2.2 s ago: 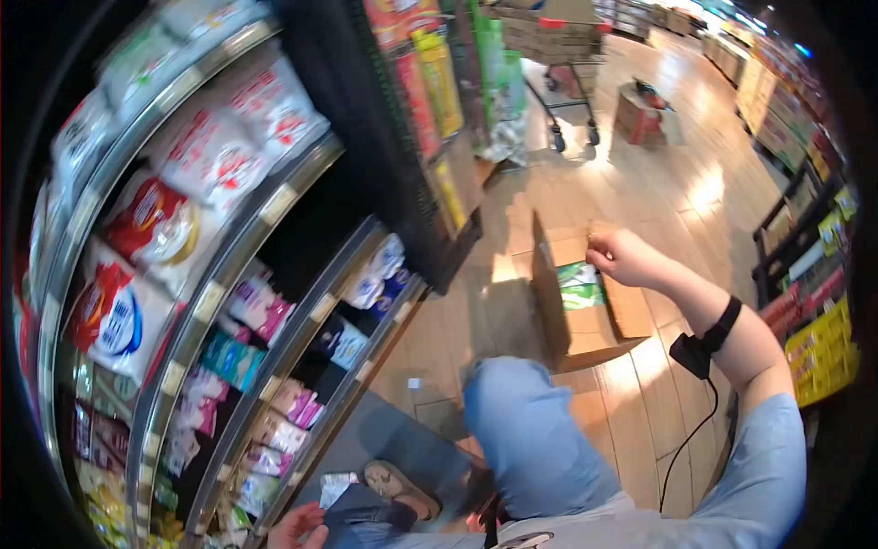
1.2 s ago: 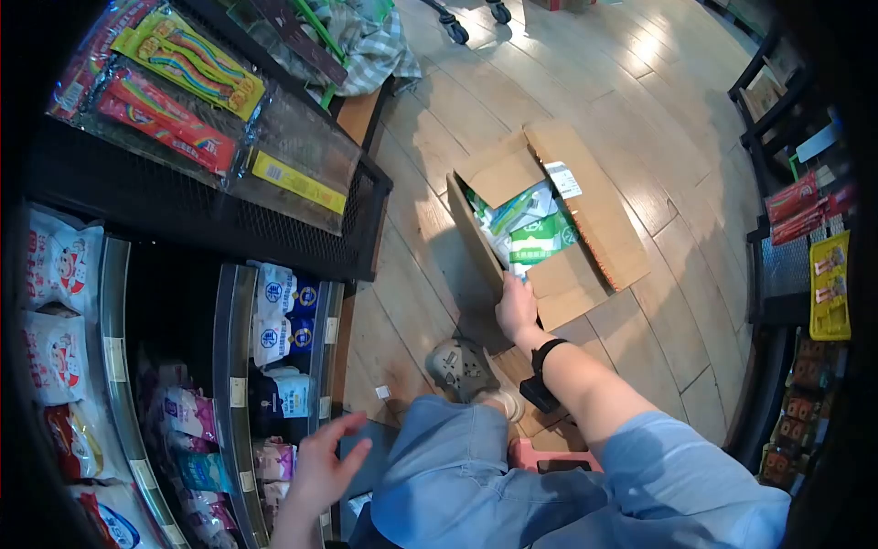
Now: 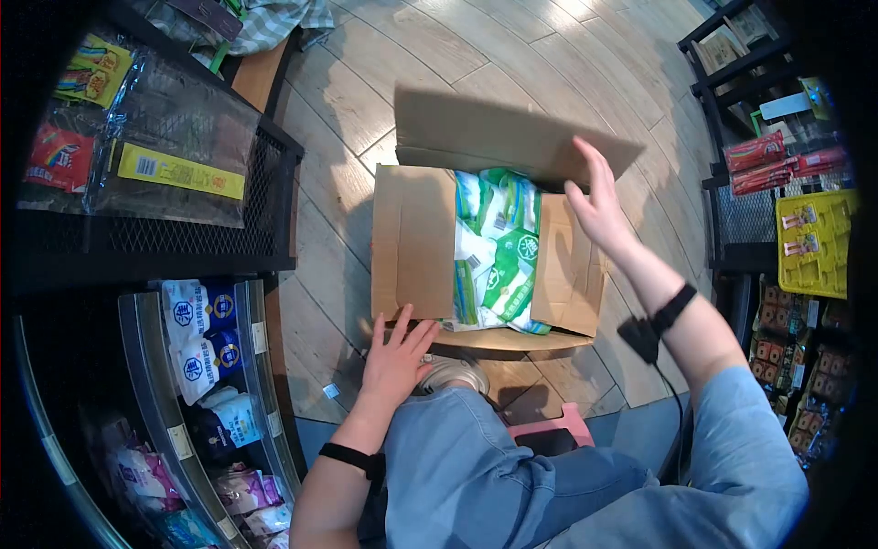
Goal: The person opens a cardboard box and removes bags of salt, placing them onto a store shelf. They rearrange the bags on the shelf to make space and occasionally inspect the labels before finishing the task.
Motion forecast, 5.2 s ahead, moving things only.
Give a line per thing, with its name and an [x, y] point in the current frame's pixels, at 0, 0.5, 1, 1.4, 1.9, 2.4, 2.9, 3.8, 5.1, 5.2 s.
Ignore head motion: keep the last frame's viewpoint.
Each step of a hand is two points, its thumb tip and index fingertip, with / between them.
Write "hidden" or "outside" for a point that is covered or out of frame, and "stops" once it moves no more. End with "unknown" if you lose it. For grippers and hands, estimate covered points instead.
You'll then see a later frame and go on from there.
cardboard box: [494, 247] [466, 253] [486, 244] [494, 240] [486, 243] [437, 244] [416, 232] stops
green and white salt bag: [513, 203] [513, 203] [513, 203] [513, 203] [513, 203] [513, 203] [474, 198] outside [157, 532] [154, 524]
left hand: [429, 359]/[439, 326] [377, 310]/[345, 293] [376, 305]/[364, 293] [380, 310]/[350, 293] [377, 312]/[364, 301] [328, 324]/[323, 315] [320, 357]/[302, 337] outside unknown
right hand: [570, 186]/[581, 144] [524, 162]/[536, 172] [540, 278]/[544, 268] [630, 299]/[643, 267] [583, 284]/[577, 271] [541, 272]/[541, 266] [494, 220]/[492, 190] unknown

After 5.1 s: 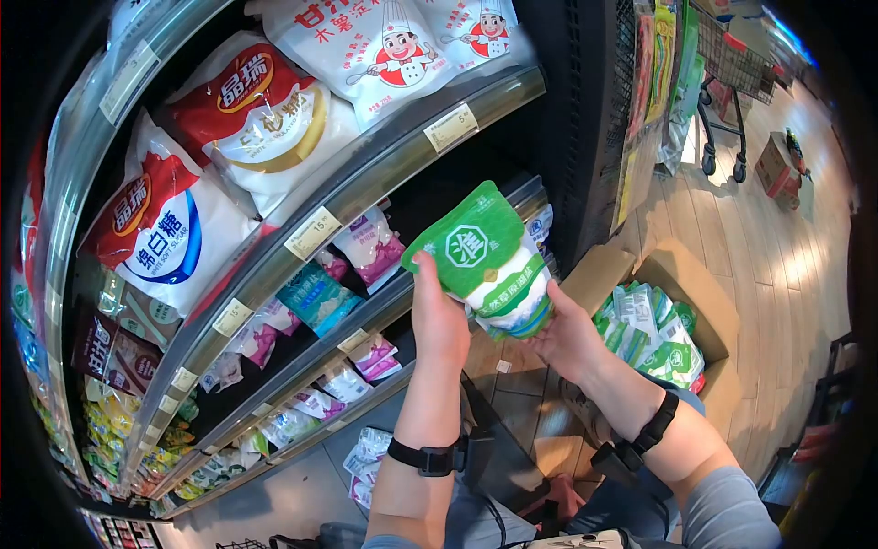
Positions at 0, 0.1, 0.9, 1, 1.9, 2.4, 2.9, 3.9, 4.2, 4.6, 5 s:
green and white salt bag: [483, 264] [485, 260] [513, 230] [489, 207] [479, 161] [485, 155] stops
green and white salt bag: hidden hidden hidden hidden hidden hidden [634, 309] [597, 291] [569, 329] [522, 283] [524, 293]
left hand: [418, 253]/[442, 238] [457, 262]/[454, 243] [508, 237]/[501, 225] [483, 213]/[477, 202] [474, 176]/[472, 170] [476, 164]/[477, 162] [497, 198]/[481, 184] [542, 254]/[543, 260] [527, 344]/[508, 227] [495, 282]/[488, 274] [500, 281]/[515, 279]
right hand: [554, 281]/[525, 294] [556, 280]/[527, 291] [534, 221]/[525, 212] [519, 194]/[514, 188] [505, 178]/[504, 164] [559, 200]/[549, 196] [655, 320]/[661, 315] [605, 275]/[602, 271] [577, 306]/[559, 300] [544, 276]/[534, 265] [546, 281]/[537, 273]

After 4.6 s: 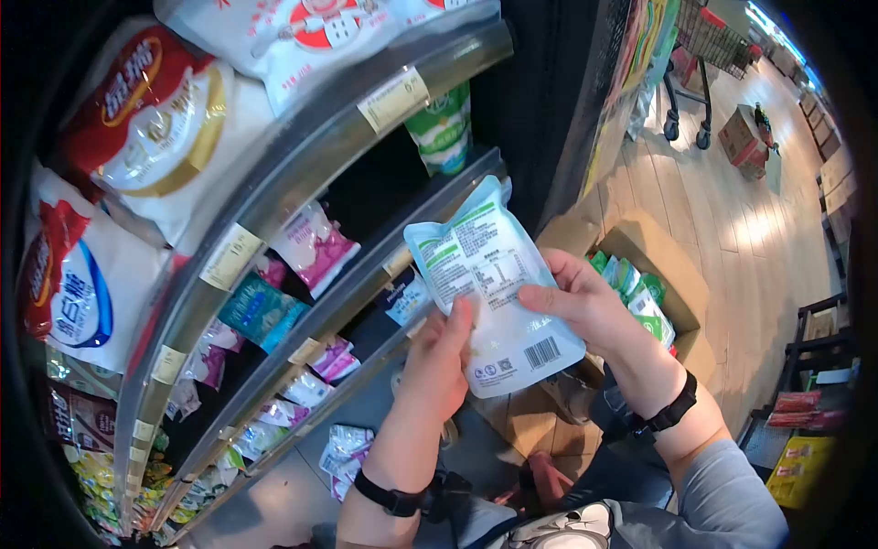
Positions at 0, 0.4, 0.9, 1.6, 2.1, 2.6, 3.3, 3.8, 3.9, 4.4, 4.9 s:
green and white salt bag: [491, 288] [495, 297] [518, 338] [505, 311] [533, 287] [491, 284] [384, 235] [383, 172] [384, 171] [390, 167] [388, 163]
left hand: [462, 300]/[450, 280] [467, 294]/[483, 285] [494, 321]/[510, 331] [493, 309]/[498, 306] [535, 348]/[489, 286] [450, 294]/[488, 282] [398, 263]/[383, 240] [386, 191]/[371, 177] [388, 192]/[375, 177] [390, 182]/[378, 164] [383, 227]/[351, 206]
right hand: [524, 293]/[509, 276] [525, 296]/[512, 282] [532, 285]/[527, 298] [524, 298]/[517, 292] [544, 272]/[527, 275] [543, 263]/[522, 254] [444, 226]/[439, 216] [469, 153]/[488, 116] [465, 150]/[485, 111] [452, 139]/[466, 116] [554, 179]/[550, 176]

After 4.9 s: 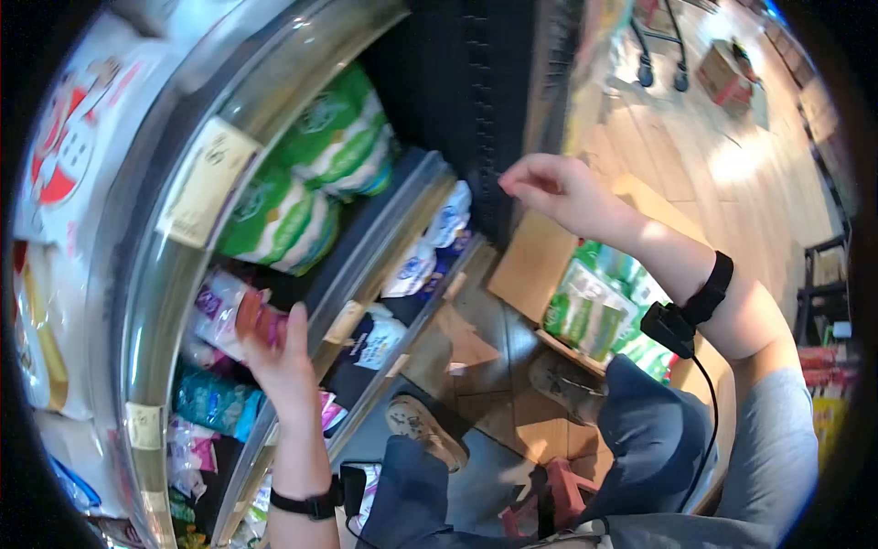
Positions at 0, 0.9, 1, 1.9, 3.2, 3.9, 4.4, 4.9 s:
green and white salt bag: [583, 324] [625, 321] [602, 325] [299, 337] [325, 330] [298, 340] [279, 243] [299, 233]
left hand: [299, 314]/[257, 293] [557, 343]/[552, 362] [521, 320]/[554, 318] [265, 370]/[256, 326] [249, 359]/[277, 339] [231, 352]/[267, 331] [308, 294]/[273, 275] [305, 284]/[287, 276]
right hand: [517, 191]/[510, 184] [629, 327]/[616, 313] [629, 328]/[609, 321] [376, 342]/[371, 333] [419, 320]/[378, 329] [347, 330]/[341, 294] [295, 231]/[297, 211] [327, 247]/[339, 198]

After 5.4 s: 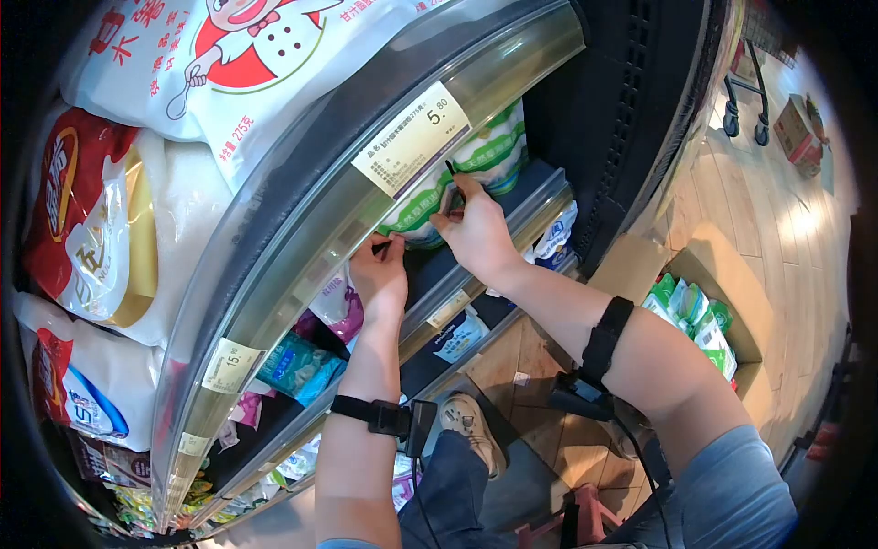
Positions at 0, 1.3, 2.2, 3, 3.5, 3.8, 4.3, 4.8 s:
green and white salt bag: [494, 148] [494, 148] [494, 148] [494, 148] [494, 148] [494, 148] [486, 137] [480, 127]
green and white salt bag: [418, 210] [351, 309] [437, 282] [434, 214] [419, 211] [416, 210] [419, 202] [410, 191]
left hand: [398, 239]/[389, 242] [318, 317]/[315, 321] [431, 352]/[431, 316] [419, 262]/[420, 261] [411, 249]/[390, 244] [407, 245]/[386, 244] [404, 234]/[383, 221] [435, 305]/[406, 273]
right hand: [437, 217]/[458, 178] [469, 295]/[458, 286] [501, 268]/[470, 266] [475, 241]/[473, 200] [444, 227]/[446, 185] [475, 206]/[488, 168] [486, 139]/[497, 127] [606, 234]/[592, 220]

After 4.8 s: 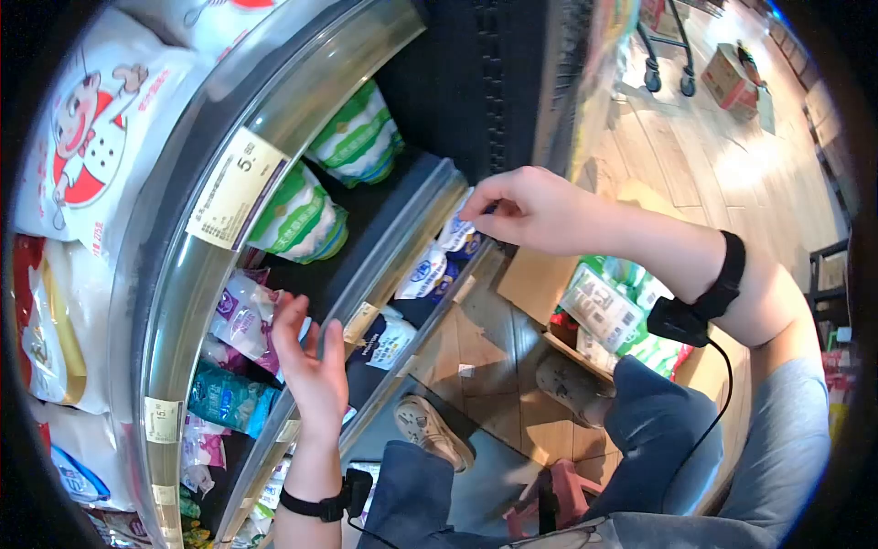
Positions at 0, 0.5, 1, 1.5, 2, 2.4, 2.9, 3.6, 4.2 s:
green and white salt bag: [604, 307] [608, 308] [592, 304] [591, 299] [437, 291] [427, 285] [452, 269] [428, 253] [438, 253]
left hand: [330, 326]/[296, 302] [471, 482]/[465, 459] [463, 389]/[456, 375] [569, 333]/[557, 309] [389, 289]/[430, 265] unknown
right hand: [485, 224]/[471, 212] [638, 316]/[635, 298] [612, 310]/[628, 292] [607, 327]/[606, 317] [525, 300]/[533, 266] [513, 292]/[492, 304] [523, 291]/[490, 299] [515, 262]/[480, 281] [492, 270]/[464, 274]

